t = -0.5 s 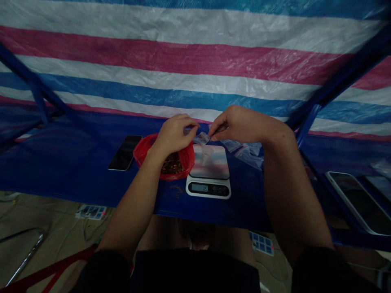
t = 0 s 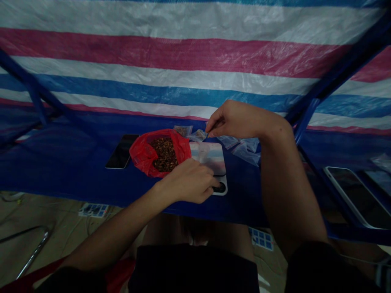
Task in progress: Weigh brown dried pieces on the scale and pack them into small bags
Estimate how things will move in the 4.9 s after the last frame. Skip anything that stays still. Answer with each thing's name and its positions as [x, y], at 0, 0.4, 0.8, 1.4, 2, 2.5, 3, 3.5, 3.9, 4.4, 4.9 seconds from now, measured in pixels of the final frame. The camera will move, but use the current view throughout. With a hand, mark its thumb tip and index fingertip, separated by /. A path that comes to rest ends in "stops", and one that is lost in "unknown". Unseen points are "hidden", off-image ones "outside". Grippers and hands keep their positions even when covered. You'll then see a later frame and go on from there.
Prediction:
left hand: [210, 186]/[216, 188] [214, 180]/[214, 190] [213, 174]/[216, 186] [174, 126]/[187, 130] [171, 129]/[183, 132] [170, 130]/[180, 134] [167, 152]/[171, 150] [169, 149]/[173, 150] [176, 144]/[181, 144] [201, 147]/[210, 153] [204, 147]/[212, 151]
right hand: [209, 136]/[206, 137] [209, 137]/[207, 137] [209, 137]/[206, 137] [207, 146]/[201, 148] [206, 149]/[199, 147] [205, 144]/[198, 146] [203, 144]/[196, 144] [199, 138]/[198, 139] [196, 135]/[194, 137] [209, 127]/[202, 126] [209, 125]/[203, 123]

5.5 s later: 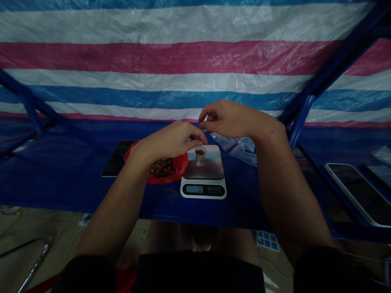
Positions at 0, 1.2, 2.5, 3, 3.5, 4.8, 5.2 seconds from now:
left hand: [197, 143]/[205, 149] [161, 155]/[167, 158] [199, 148]/[206, 153] [191, 141]/[196, 144] [162, 164]/[167, 164] [188, 149]/[193, 153] [198, 148]/[203, 151]

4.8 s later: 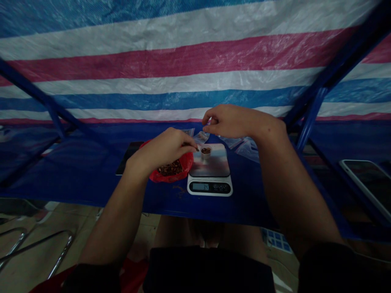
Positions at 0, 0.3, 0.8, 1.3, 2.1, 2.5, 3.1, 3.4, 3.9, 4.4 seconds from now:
small clear zip bag: [202, 137] [202, 137] [202, 137] [202, 137] [202, 137] [201, 137] [199, 132] [199, 132] [195, 132] [190, 128]
small clear plastic cup: [206, 154] [206, 154] [206, 154] [206, 154] [210, 147] [215, 136] [211, 129] [209, 128] [205, 125] [202, 123]
left hand: [193, 149]/[198, 152] [203, 147]/[208, 150] [195, 143]/[201, 144] [174, 165]/[173, 169] [194, 137]/[208, 140] [195, 136]/[204, 140] [199, 131]/[202, 128] [198, 131]/[202, 129] [188, 132]/[193, 131] [196, 133]/[195, 127]
right hand: [204, 130]/[203, 129] [206, 129]/[203, 127] [207, 129]/[203, 127] [206, 133]/[204, 130] [217, 150]/[211, 149] [219, 143]/[218, 141] [213, 136]/[210, 133] [209, 136]/[205, 132] [203, 132]/[199, 124] [201, 131]/[195, 125]

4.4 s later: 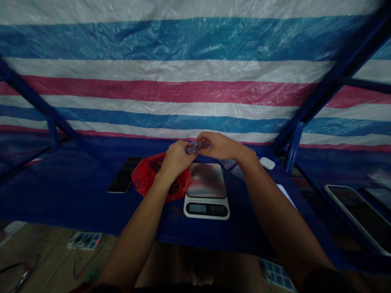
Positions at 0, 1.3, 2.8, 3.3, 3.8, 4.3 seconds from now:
small clear plastic cup: [202, 145] [201, 144] [202, 142] [205, 149] [201, 172] [201, 172]
left hand: [196, 153]/[195, 147] [200, 156]/[195, 150] [200, 151]/[193, 134] [192, 144]/[187, 133] [184, 137]/[183, 127] [192, 140]/[196, 135]
right hand: [201, 151]/[195, 145] [200, 150]/[195, 144] [200, 145]/[197, 139] [207, 155]/[197, 148] [195, 150]/[197, 148] [195, 135]/[198, 137]

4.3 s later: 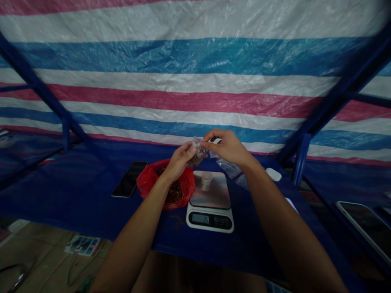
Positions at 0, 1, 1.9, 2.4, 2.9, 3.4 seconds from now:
small clear zip bag: [198, 151] [195, 153] [198, 155] [196, 156] [194, 155] [182, 147]
left hand: [198, 148]/[201, 143] [194, 144]/[193, 146] [197, 146]/[196, 148] [194, 146]/[193, 149] [193, 145]/[192, 148] [179, 142]/[181, 142]

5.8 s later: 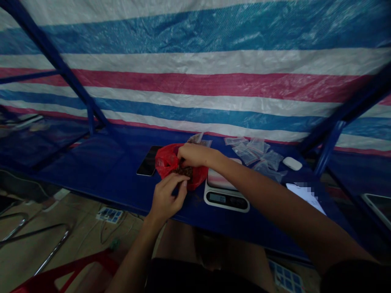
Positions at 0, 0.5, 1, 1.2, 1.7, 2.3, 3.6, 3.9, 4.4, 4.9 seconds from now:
left hand: [185, 182]/[191, 181] [187, 180]/[191, 179] [184, 178]/[188, 178] [184, 178]/[188, 177] [185, 177]/[188, 177] [185, 177]/[188, 177] [185, 177]/[188, 177] [185, 177]/[188, 177] [206, 176]/[207, 173] [216, 164]/[216, 165]
right hand: [185, 164]/[182, 166] [184, 164]/[180, 166] [185, 162]/[183, 164] [186, 164]/[184, 167] [222, 159]/[217, 161] [226, 163]/[220, 162] [230, 157]/[219, 160] [230, 150]/[220, 152] [233, 151]/[227, 154] [228, 154]/[222, 156]

